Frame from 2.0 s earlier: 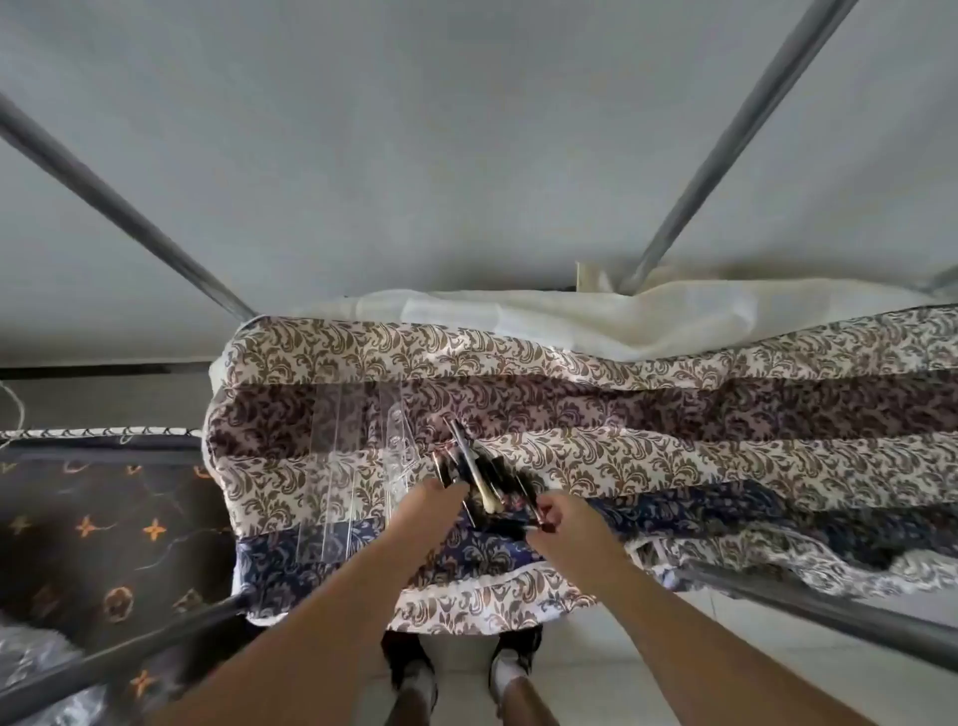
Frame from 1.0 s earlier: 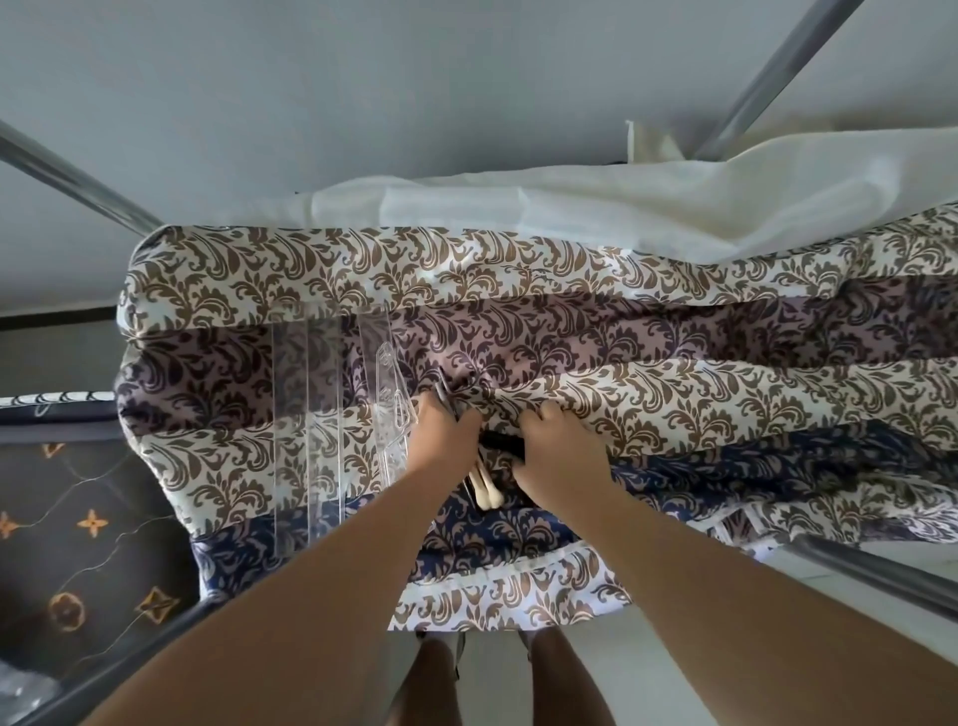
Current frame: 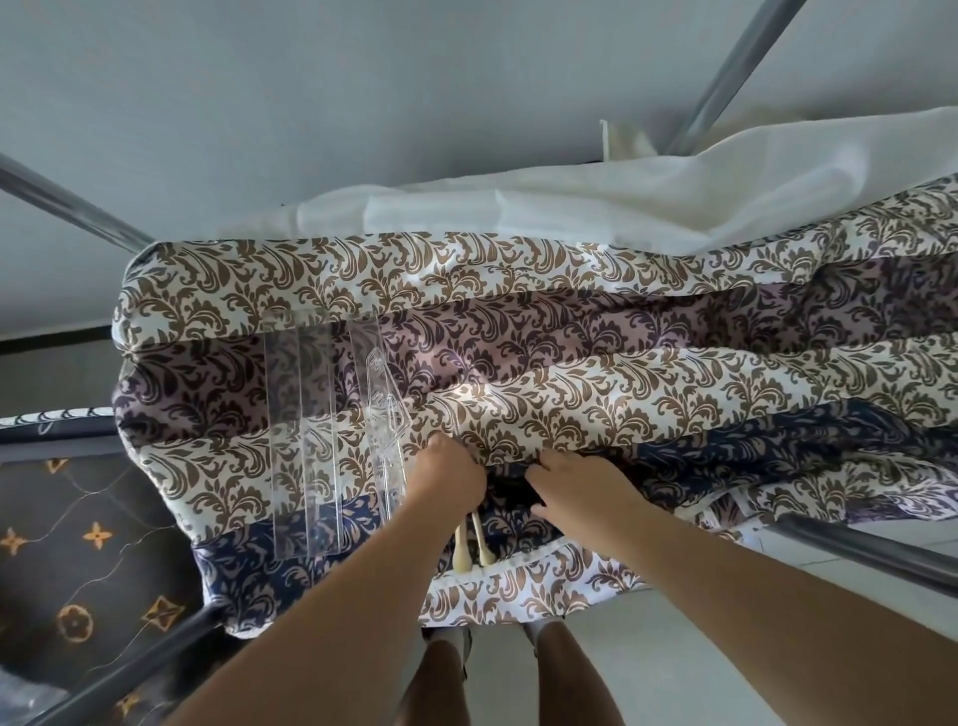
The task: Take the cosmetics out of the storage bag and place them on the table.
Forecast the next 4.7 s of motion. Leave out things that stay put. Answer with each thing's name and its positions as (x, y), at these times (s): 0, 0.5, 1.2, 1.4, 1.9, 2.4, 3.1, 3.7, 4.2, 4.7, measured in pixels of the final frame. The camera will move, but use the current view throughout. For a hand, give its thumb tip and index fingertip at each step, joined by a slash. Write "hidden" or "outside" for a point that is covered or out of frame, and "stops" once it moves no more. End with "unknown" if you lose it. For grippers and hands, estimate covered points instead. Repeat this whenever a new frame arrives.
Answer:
bunch of makeup brushes and lipsticks: (464, 512) (477, 468) hidden hidden hidden hidden hidden hidden hidden hidden
bunch of black lipsticks: (518, 488) (569, 435) hidden hidden hidden hidden hidden hidden hidden hidden
left hand: (463, 462)/(443, 451) (502, 433)/(491, 447) unknown
right hand: (530, 503)/(532, 475) (546, 430)/(546, 435) unknown

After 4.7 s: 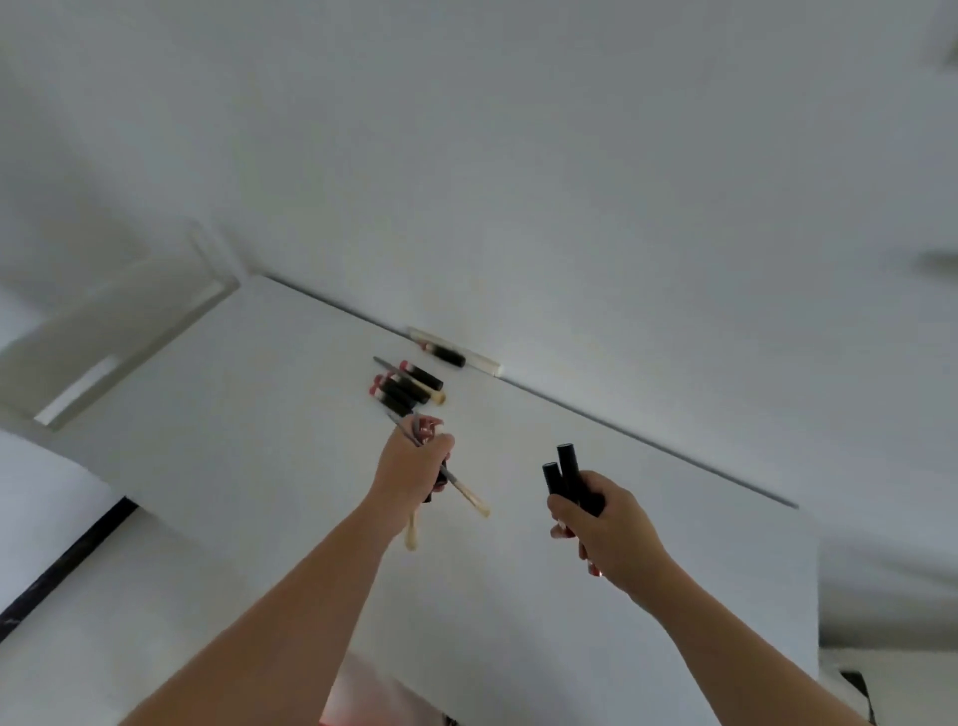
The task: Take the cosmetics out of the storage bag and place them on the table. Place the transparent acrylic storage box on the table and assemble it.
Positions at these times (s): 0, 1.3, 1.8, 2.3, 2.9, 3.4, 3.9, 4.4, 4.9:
bunch of makeup brushes and lipsticks: (433, 470) (445, 420) (443, 427) (445, 432) (452, 442) (452, 442) (452, 442) hidden hidden
bunch of black lipsticks: (573, 486) (480, 410) (475, 414) (475, 412) (486, 418) (486, 418) (486, 418) hidden hidden
left hand: (447, 445)/(442, 435) (454, 416)/(434, 387) (449, 413)/(419, 396) (453, 408)/(422, 416) (431, 395)/(417, 394) (442, 428)/(448, 419) outside outside unknown
right hand: (555, 501)/(555, 498) (476, 429)/(487, 398) (473, 431)/(487, 400) (477, 424)/(488, 399) (520, 415)/(524, 397) (563, 419)/(565, 401) outside unknown

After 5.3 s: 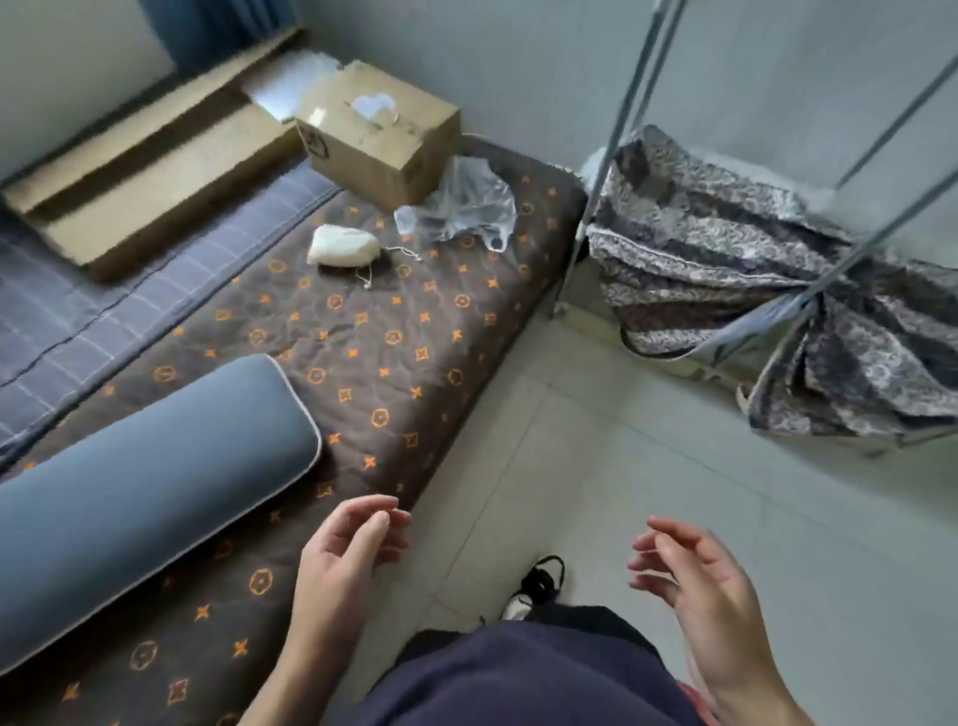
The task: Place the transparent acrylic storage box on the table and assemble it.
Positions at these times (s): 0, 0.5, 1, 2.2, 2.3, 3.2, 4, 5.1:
pair of long clear acrylic trays: hidden (647, 203) (647, 203) (647, 203) (647, 203) (649, 201) (732, 127) (835, 186)
long clear acrylic tray: hidden (669, 221) (669, 221) (669, 221) (669, 221) (682, 222) (781, 149) (821, 263)
clear acrylic side panel: hidden hidden hidden (697, 180) (697, 180) (701, 196) (808, 115) (902, 220)
clear acrylic side panel: hidden hidden hidden (682, 212) (682, 212) (682, 239) (774, 171) (749, 245)
left hand: (381, 520)/(400, 511) (549, 340)/(573, 334) (599, 193)/(613, 189) (656, 181)/(647, 180) (653, 191)/(636, 187) (658, 208)/(639, 199) (739, 137)/(722, 124) (800, 188)/(837, 177)
right hand: (661, 545)/(644, 532) (756, 425)/(749, 412) (767, 291)/(763, 275) (710, 194)/(710, 204) (696, 192)/(700, 207) (679, 212)/(687, 216) (768, 147)/(776, 141) (826, 235)/(844, 248)

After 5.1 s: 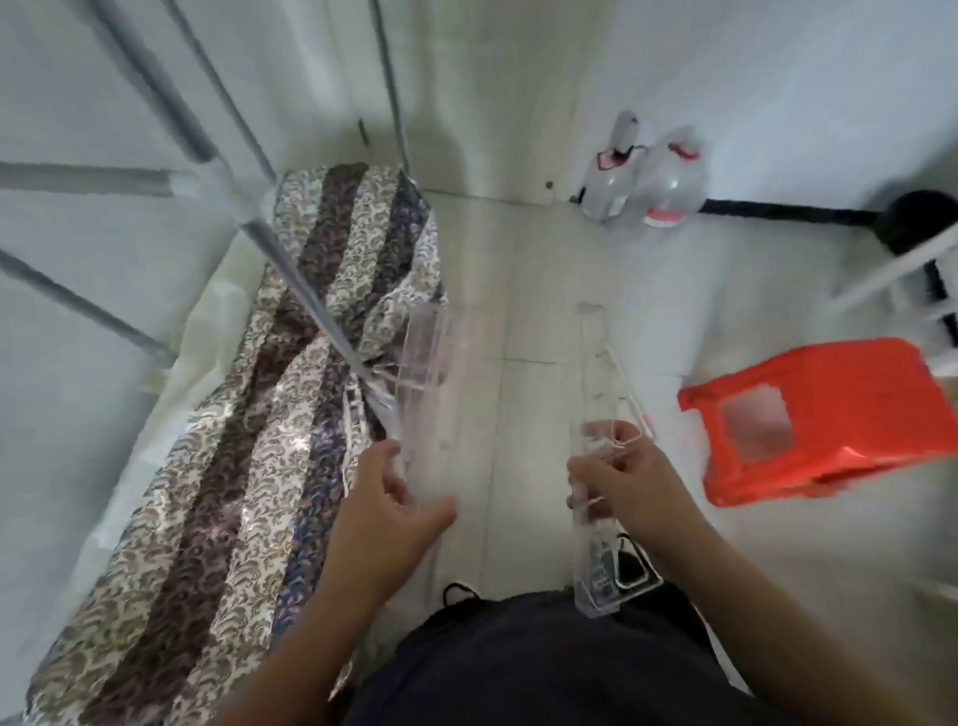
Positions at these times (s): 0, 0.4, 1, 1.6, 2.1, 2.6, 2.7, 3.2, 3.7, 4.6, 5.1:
pair of long clear acrylic trays: (421, 442) (753, 419) outside outside outside outside outside outside outside outside outside
long clear acrylic tray: (594, 457) (916, 515) outside outside outside outside outside outside outside outside outside
clear acrylic side panel: (615, 404) outside outside outside outside outside outside outside outside outside outside
clear acrylic side panel: (620, 569) (872, 626) outside outside outside outside outside outside outside outside outside
left hand: (453, 499)/(407, 444) (751, 476)/(696, 409) outside outside outside outside outside outside outside outside outside
right hand: (570, 464)/(576, 436) (867, 507)/(879, 486) outside outside outside outside outside outside outside outside outside

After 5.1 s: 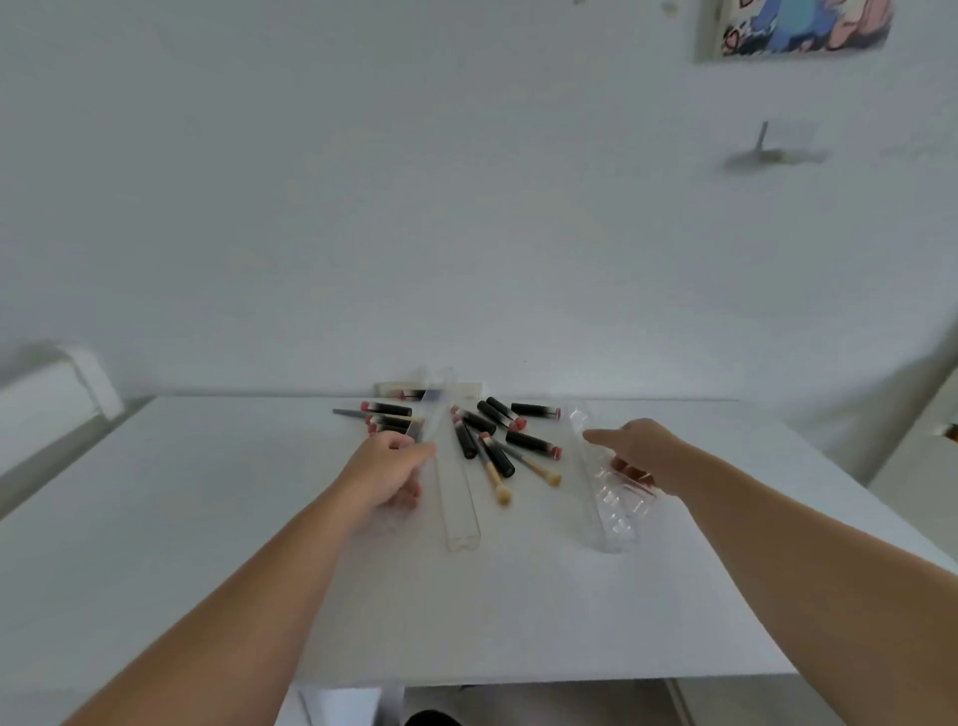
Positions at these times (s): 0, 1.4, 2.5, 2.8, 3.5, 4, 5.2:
pair of long clear acrylic trays: (434, 467) (449, 454) stops
clear acrylic side panel: (618, 457) (604, 411) (515, 446) (513, 436) (518, 437) (540, 438) (538, 449)
clear acrylic side panel: (624, 513) (618, 493) (628, 493) (635, 454) (627, 432) (592, 432) (554, 456)
left hand: (432, 448)/(419, 455) (494, 409)/(481, 396) (512, 431)/(504, 422) (514, 429)/(495, 413) (513, 437)/(501, 415) (542, 437)/(558, 424) (546, 432)/(552, 436)
right hand: (587, 438)/(612, 456) (618, 408)/(618, 424) (612, 480)/(640, 495) (617, 440)/(642, 459) (625, 410)/(627, 424) (604, 419)/(603, 420) (591, 462)/(600, 448)

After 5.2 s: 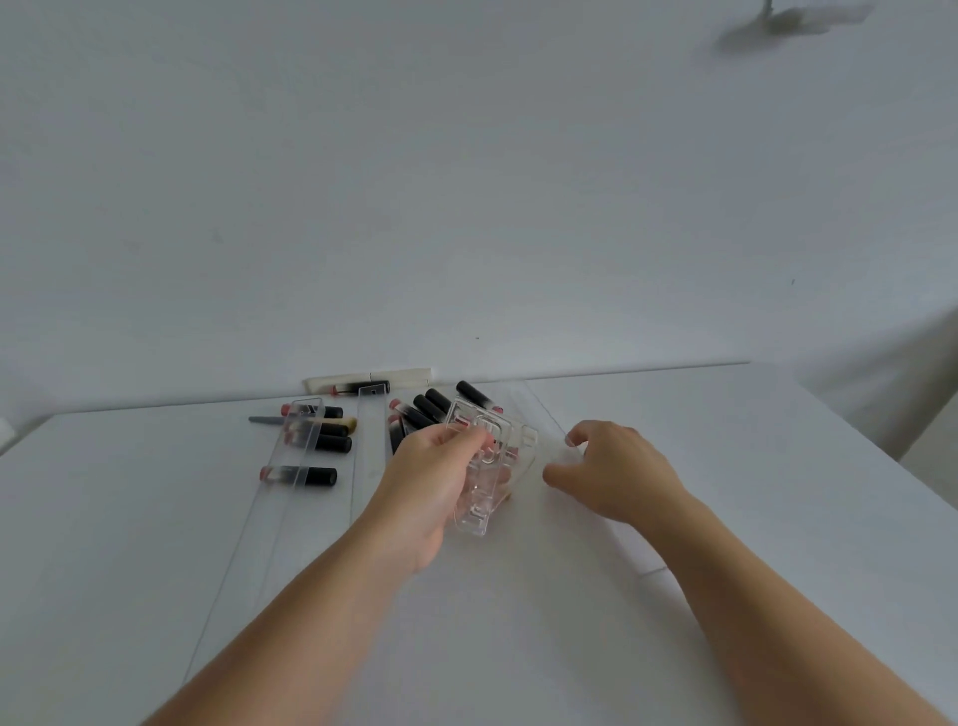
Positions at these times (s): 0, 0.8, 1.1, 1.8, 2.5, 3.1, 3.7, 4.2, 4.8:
long clear acrylic tray: (579, 476) (611, 446) (605, 427) (496, 428) (485, 435) (483, 446) (437, 347) (457, 367) (475, 379)
clear acrylic side panel: (476, 464) (536, 464) (468, 442) (371, 431) (373, 437) (365, 452) (316, 447) (332, 457) (331, 458)
clear acrylic side panel: (501, 467) (551, 475) (550, 480) (550, 480) (550, 480) (550, 480) (550, 480) (564, 471) (622, 425)
left hand: (486, 440)/(495, 445) (555, 442)/(564, 457) (480, 410)/(488, 420) (369, 371)/(400, 383) (370, 391)/(392, 386) (378, 396)/(390, 405) (299, 382)/(327, 400) (315, 381)/(343, 405) (328, 381)/(356, 405)
right hand: (552, 469)/(569, 446) (597, 447)/(585, 423) (596, 438)/(581, 399) (540, 471)/(516, 409) (540, 481)/(514, 414) (539, 480)/(510, 414) (592, 416)/(626, 394) (542, 469)/(579, 433) (598, 408)/(597, 389)

